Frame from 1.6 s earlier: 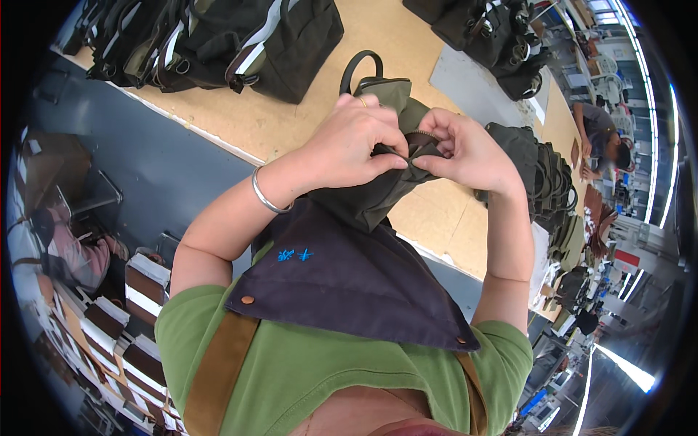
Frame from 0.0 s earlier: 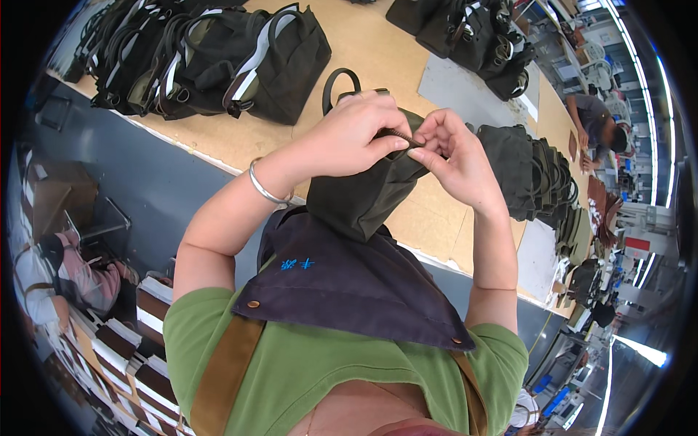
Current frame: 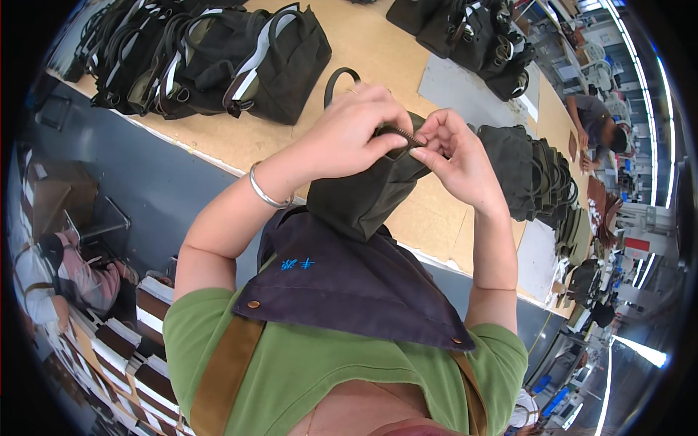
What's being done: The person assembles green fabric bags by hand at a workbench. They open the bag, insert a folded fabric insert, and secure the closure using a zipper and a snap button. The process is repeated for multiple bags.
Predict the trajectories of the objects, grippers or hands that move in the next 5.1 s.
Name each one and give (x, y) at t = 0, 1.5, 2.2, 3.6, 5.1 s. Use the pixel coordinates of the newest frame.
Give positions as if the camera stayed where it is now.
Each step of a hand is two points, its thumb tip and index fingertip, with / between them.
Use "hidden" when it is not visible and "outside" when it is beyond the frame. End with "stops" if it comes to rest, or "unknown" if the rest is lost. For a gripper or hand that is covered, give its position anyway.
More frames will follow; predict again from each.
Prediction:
dark green fabric bag with handles: (365, 180) (390, 129) (394, 125) (401, 176) (405, 172)
left hand: (395, 139)/(395, 130) (382, 179)/(388, 156) (383, 158)/(392, 154) (382, 171)/(385, 152) (383, 169)/(380, 152)
right hand: (413, 153)/(423, 132) (431, 169)/(436, 167) (398, 174)/(402, 169) (408, 176)/(402, 170) (415, 169)/(420, 156)

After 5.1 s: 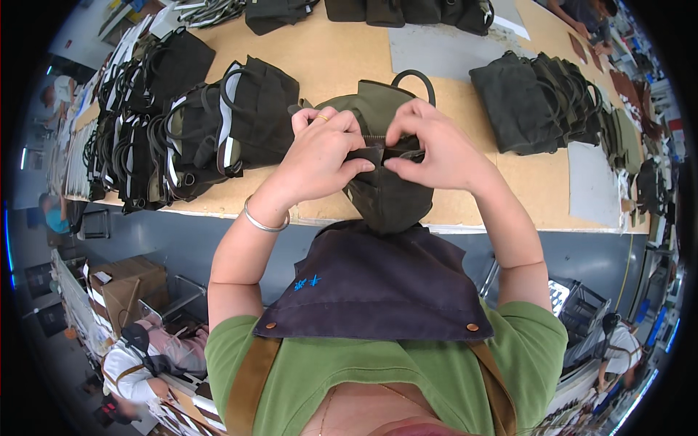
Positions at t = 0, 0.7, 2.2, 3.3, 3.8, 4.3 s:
left hand: (365, 170)/(355, 156) (363, 143)/(356, 142) (368, 145)/(359, 141) (363, 148)/(363, 143) (371, 146)/(367, 137) (375, 151)/(371, 143)
right hand: (394, 157)/(394, 141) (388, 143)/(386, 138) (390, 148)/(385, 144) (377, 164)/(383, 161) (388, 156)/(390, 152) (392, 141)/(388, 146)

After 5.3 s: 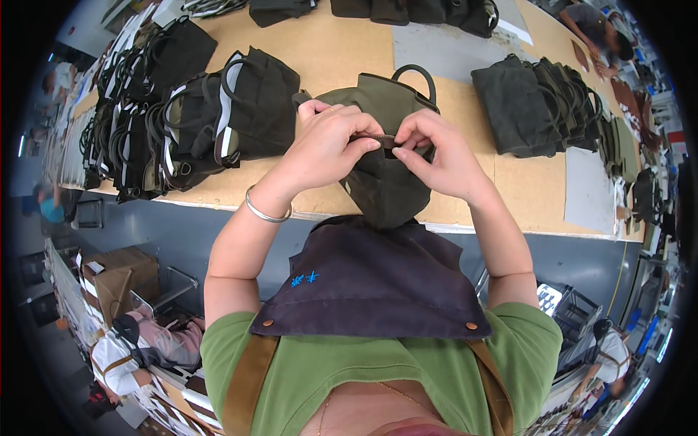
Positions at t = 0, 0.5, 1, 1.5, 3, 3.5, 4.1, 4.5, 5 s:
dark green fabric bag with handles: (384, 158) (369, 158) (365, 163) (353, 167) (364, 127) (477, 102) stops
left hand: (370, 146)/(373, 135) (342, 149)/(342, 138) (364, 171)/(369, 163) (348, 159)/(358, 148) (365, 183)/(354, 149) (401, 175)/(407, 143) (392, 138)/(399, 111) (285, 129)/(282, 106) (245, 98)/(238, 94)
right hand: (401, 149)/(401, 140) (418, 158)/(403, 151) (400, 158)/(395, 158) (387, 157)/(380, 153) (365, 144)/(389, 118) (485, 95)/(500, 85) (468, 132)/(479, 124) (406, 157)/(412, 142) (366, 116)/(365, 103)

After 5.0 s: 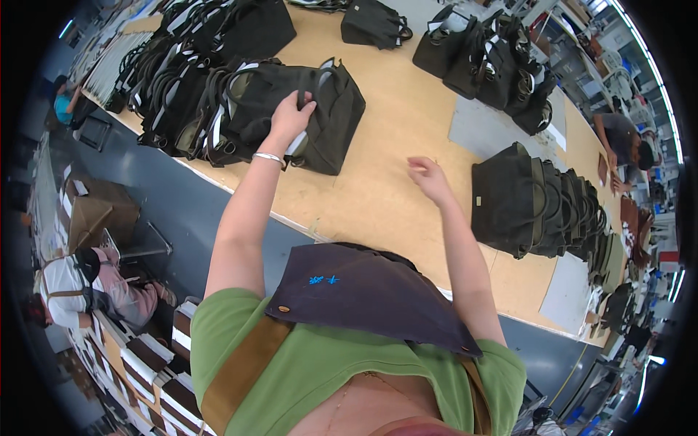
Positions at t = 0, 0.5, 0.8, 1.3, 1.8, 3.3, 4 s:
dark green fabric bag with handles: (327, 118) (398, 175) (404, 197) (412, 189) (404, 186) (397, 187) (400, 220)
left hand: (314, 105)/(308, 98) (355, 154)/(358, 146) (369, 187)/(368, 177) (377, 212)/(392, 198) (394, 228)/(409, 219) (400, 249)/(404, 234) (408, 223)/(405, 214)
right hand: (410, 170)/(412, 158) (454, 184)/(449, 186) (458, 219)/(470, 206) (402, 232)/(399, 216) (420, 219)/(431, 215) (410, 211)/(410, 210) (426, 199)/(424, 203)

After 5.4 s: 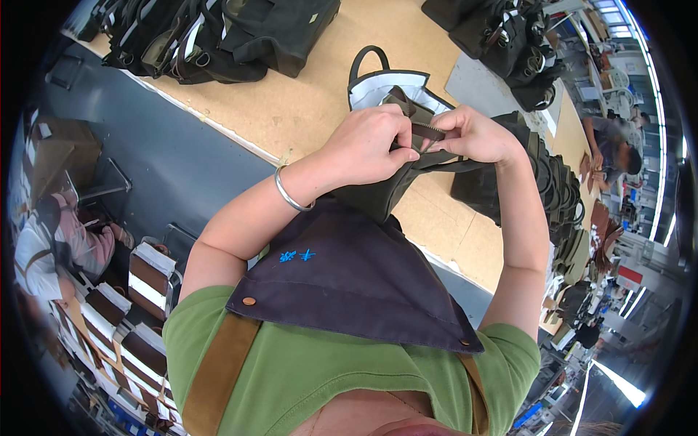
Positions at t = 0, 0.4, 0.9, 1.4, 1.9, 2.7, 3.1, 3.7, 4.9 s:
dark green fabric bag with handles: (393, 155) (386, 165) (385, 165) (384, 167) (381, 167) (382, 161) (386, 161) (389, 161) (394, 148)
left hand: (412, 156)/(397, 146) (413, 152)/(396, 141) (415, 152)/(396, 139) (414, 151)/(395, 138) (410, 151)/(404, 136) (422, 121)/(418, 119) (428, 119)/(424, 116) (429, 125)/(424, 123) (328, 117)/(354, 102)
right hand: (440, 150)/(426, 147) (441, 140)/(423, 137) (439, 144)/(423, 140) (433, 156)/(423, 144) (431, 155)/(424, 145) (435, 140)/(447, 130) (437, 139)/(444, 136) (437, 136)/(445, 117) (417, 170)/(415, 140)

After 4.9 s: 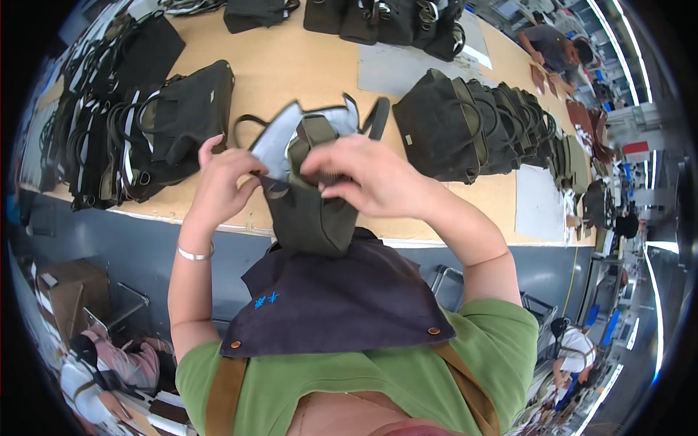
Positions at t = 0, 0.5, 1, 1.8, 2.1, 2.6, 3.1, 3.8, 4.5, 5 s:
dark green fabric bag with handles: (311, 180) (325, 146) (322, 143) (333, 182) (331, 185) (331, 184) (331, 183) stops
left hand: (253, 180)/(263, 158) (317, 178)/(326, 159) (312, 193)/(320, 175) (317, 186)/(312, 172) (314, 190)/(308, 176) (312, 188)/(304, 174) (311, 188)/(303, 174) (307, 184)/(298, 173) (312, 164)/(305, 162) (316, 163)/(306, 159)
right hand: (335, 189)/(311, 168) (389, 170)/(379, 169) (336, 182)/(336, 175) (347, 179)/(339, 175) (345, 179)/(337, 176) (342, 181)/(333, 179) (340, 182)/(329, 181) (331, 196)/(334, 190) (337, 165)/(335, 163) (337, 163)/(336, 158)

